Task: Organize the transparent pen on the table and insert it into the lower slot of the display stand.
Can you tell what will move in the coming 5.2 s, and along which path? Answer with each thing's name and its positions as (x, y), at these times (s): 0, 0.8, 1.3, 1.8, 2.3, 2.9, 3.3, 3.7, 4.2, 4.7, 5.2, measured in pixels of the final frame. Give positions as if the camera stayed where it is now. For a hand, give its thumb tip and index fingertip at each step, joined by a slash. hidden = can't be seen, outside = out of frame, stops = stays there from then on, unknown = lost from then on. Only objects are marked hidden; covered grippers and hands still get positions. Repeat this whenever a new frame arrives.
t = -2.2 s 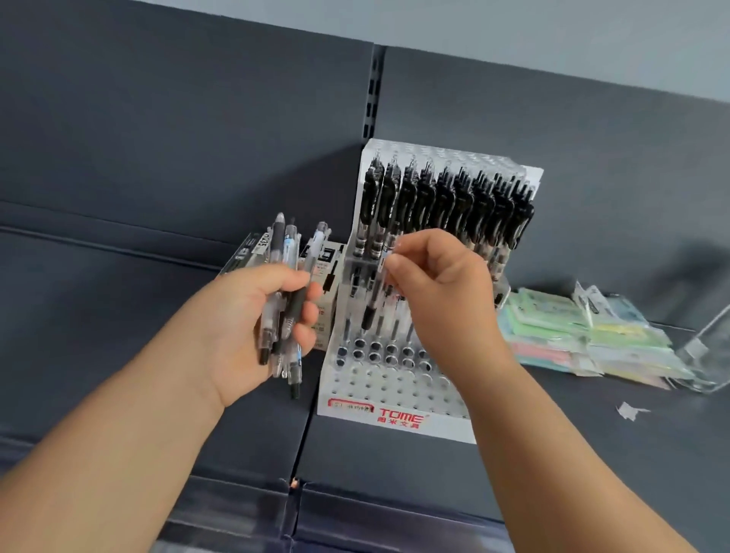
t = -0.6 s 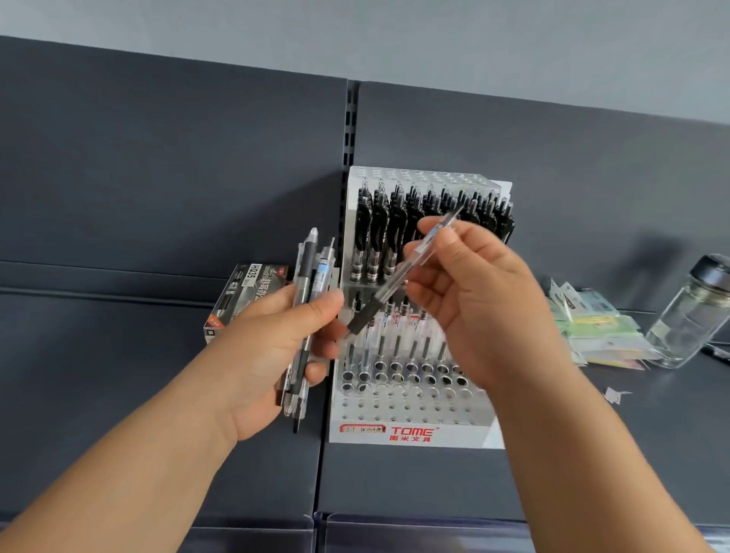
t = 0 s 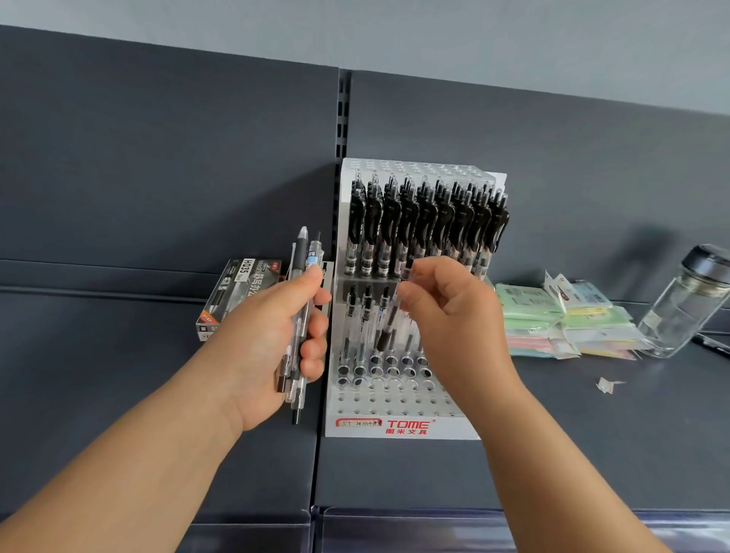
bunch of transparent pens: (300, 324) (313, 327) (329, 340) (319, 336) (320, 335) (345, 336) (333, 309) (364, 286) (349, 289) (346, 302) (359, 296)
transparent pen with black grip: (396, 312) (381, 333) (380, 338) (380, 338) (380, 338) hidden hidden hidden hidden hidden hidden
transparent pen with black grip: hidden (340, 296) (395, 298) (413, 311) (397, 335) hidden hidden hidden hidden hidden hidden
transparent pen with black grip: hidden hidden hidden hidden (334, 322) (373, 328) (425, 290) (437, 302) (434, 309) (417, 324) (414, 340)
transparent pen with black grip: hidden hidden hidden hidden hidden hidden hidden hidden hidden (352, 291) (371, 290)
left hand: (326, 266)/(331, 297) (350, 299)/(351, 302) (364, 300)/(369, 316) (337, 307)/(350, 310) (347, 308)/(355, 307) (391, 313)/(397, 312) (372, 294)/(374, 296) (403, 268)/(402, 280) (375, 260)/(377, 295) (360, 289)/(371, 297) (375, 283)/(390, 292)
right hand: (403, 283)/(401, 270) (388, 294)/(390, 305) (429, 255)/(423, 263) (428, 276)/(426, 278) (403, 311)/(407, 313) (394, 280)/(383, 282) (483, 270)/(485, 267) (418, 293)/(400, 281) (435, 279)/(439, 268) (417, 298)/(418, 293) (419, 321)/(419, 331)

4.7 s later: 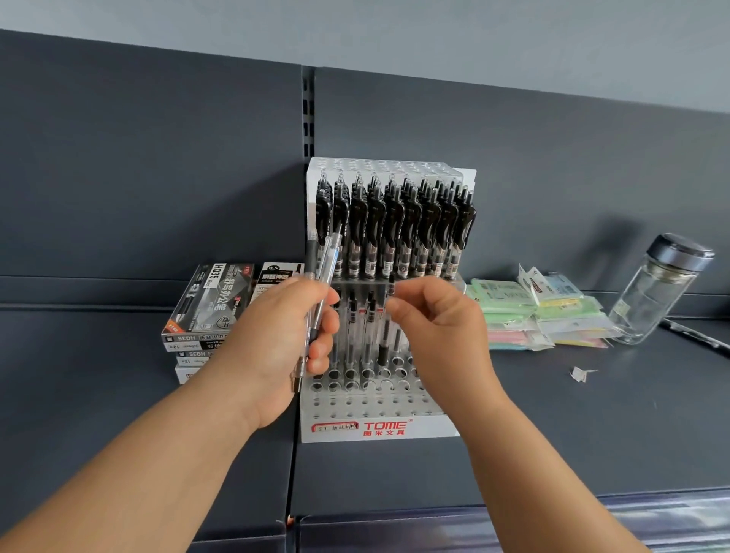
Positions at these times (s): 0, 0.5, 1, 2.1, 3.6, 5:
transparent pen with black grip: (388, 325) (387, 341) hidden hidden hidden hidden
transparent pen with black grip: (319, 294) (338, 293) (379, 294) (405, 340) hidden hidden
transparent pen with black grip: hidden (320, 295) (355, 291) (346, 292) (460, 277) (422, 338)
left hand: (328, 292)/(339, 300) (343, 285)/(359, 293) (369, 305)/(378, 309) (340, 287)/(365, 297) (398, 363)/(392, 332) (378, 386)/(367, 344)
right hand: (387, 298)/(387, 294) (391, 321)/(391, 331) (392, 261)/(395, 274) (412, 320)/(411, 310) (500, 254)/(499, 235) (419, 306)/(423, 307)

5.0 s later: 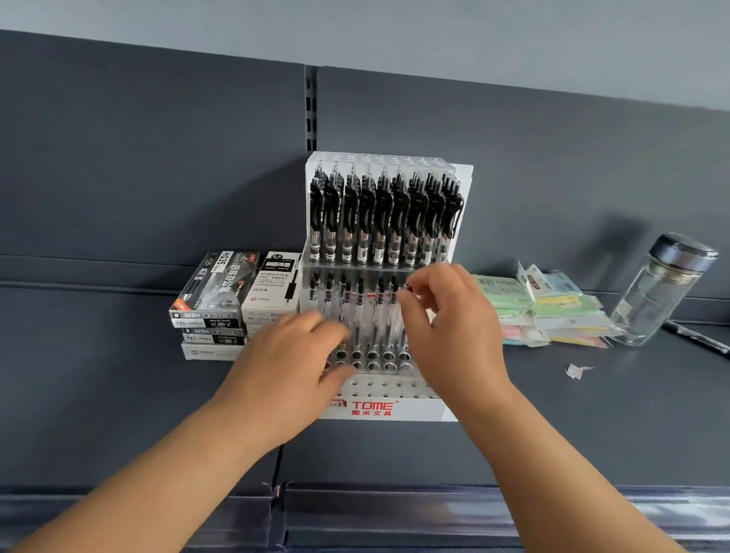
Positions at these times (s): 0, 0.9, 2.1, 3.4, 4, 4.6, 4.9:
left hand: (362, 363)/(355, 325) outside outside outside outside outside outside
right hand: (403, 289)/(407, 290) outside outside outside outside outside outside

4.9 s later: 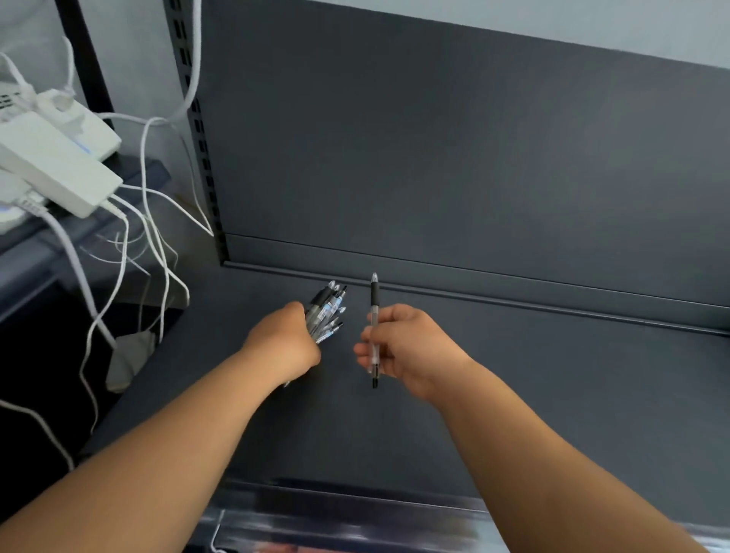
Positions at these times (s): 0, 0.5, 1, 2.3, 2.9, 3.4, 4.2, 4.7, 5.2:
bunch of transparent pens: (314, 325) (377, 306) (608, 344) outside outside outside outside outside outside
transparent pen with black grip: (374, 331) (436, 327) (670, 374) outside outside outside outside hidden hidden
left hand: (309, 353)/(301, 333) (389, 326)/(392, 303) (615, 382)/(624, 345) outside outside outside outside outside outside
right hand: (365, 334)/(363, 322) (430, 330)/(425, 313) (654, 375)/(657, 358) outside outside outside outside outside outside

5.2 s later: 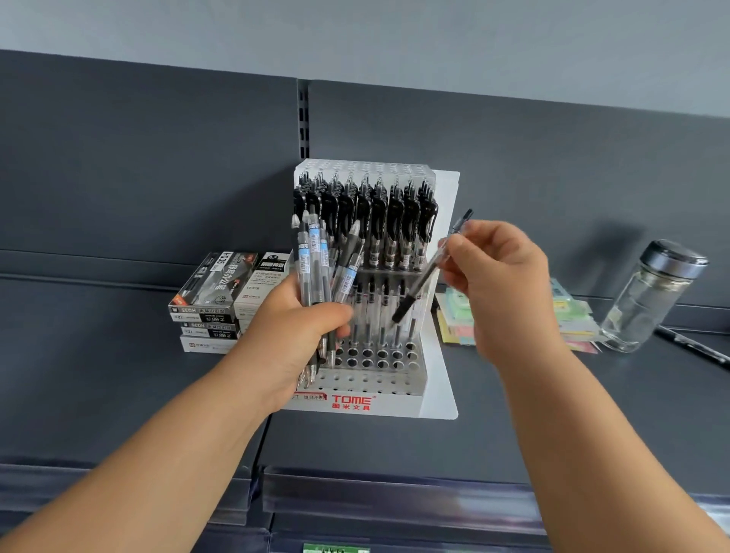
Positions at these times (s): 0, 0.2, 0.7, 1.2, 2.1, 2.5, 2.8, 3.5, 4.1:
bunch of transparent pens: (319, 294) (321, 293) (315, 298) (303, 301) (230, 311) (207, 322) (201, 326) (204, 320) (200, 320)
transparent pen with black grip: (431, 268) (433, 287) (417, 322) (413, 323) hidden hidden hidden hidden hidden
transparent pen with black grip: hidden hidden hidden hidden (304, 299) (301, 288) (294, 300) (282, 325) (280, 324)
transparent pen with black grip: hidden hidden hidden hidden (261, 292) (228, 300) (225, 304) (238, 304) (296, 290)
left hand: (352, 312)/(349, 291) (354, 313)/(350, 292) (348, 312)/(342, 294) (336, 315)/(333, 296) (272, 321)/(270, 301) (246, 327)/(243, 306) (240, 332)/(236, 314) (239, 332)/(240, 313) (241, 324)/(238, 306)
right hand: (450, 238)/(455, 232) (447, 256)/(445, 249) (423, 308)/(421, 311) (421, 306)/(420, 310) (327, 272)/(318, 260) (330, 252)/(331, 259) (317, 269)/(302, 275) (290, 299)/(294, 310) (316, 272)/(313, 266)

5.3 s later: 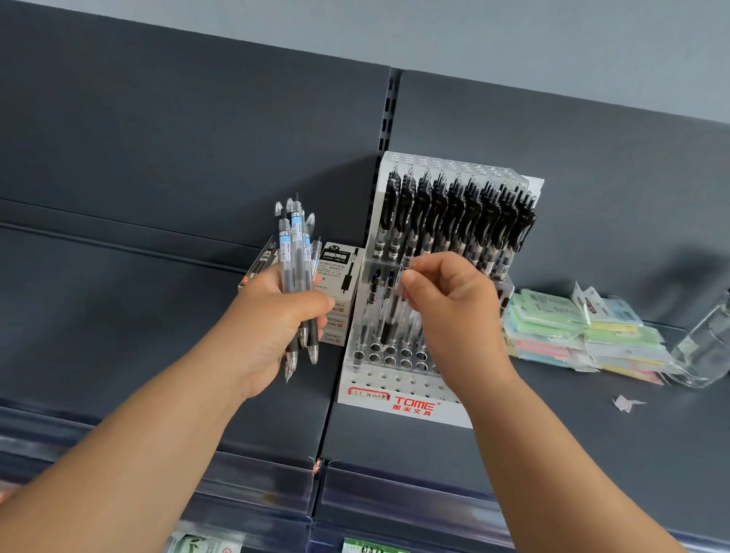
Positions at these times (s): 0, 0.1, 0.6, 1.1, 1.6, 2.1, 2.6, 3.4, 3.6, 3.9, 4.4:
bunch of transparent pens: (298, 287) (299, 287) (300, 290) (322, 293) (315, 291) (324, 294) (323, 299) (336, 300) (344, 308) (335, 302) (342, 306)
transparent pen with black grip: (395, 304) (393, 302) (382, 321) hidden hidden hidden hidden hidden hidden hidden hidden
transparent pen with black grip: hidden hidden hidden (362, 296) (389, 293) (405, 284) (409, 313) hidden hidden hidden hidden
transparent pen with black grip: hidden hidden hidden hidden hidden hidden (340, 299) (372, 305) (383, 306) (443, 297) (414, 328)
left hand: (329, 304)/(325, 286) (334, 302)/(330, 286) (336, 305)/(332, 286) (359, 310)/(365, 300) (349, 306)/(349, 290) (358, 312)/(356, 291) (350, 305)/(351, 290) (369, 318)/(370, 297) (375, 319)/(375, 303) (362, 308)/(361, 302) (369, 310)/(370, 305)
right hand: (404, 271)/(405, 270) (403, 271)/(404, 270) (389, 306)/(387, 312) (383, 265)/(381, 268) (422, 259)/(423, 255) (442, 254)/(443, 257) (422, 283)/(420, 285) (399, 278)/(394, 281) (411, 278)/(409, 286) (469, 262)/(464, 263) (425, 309)/(419, 315)

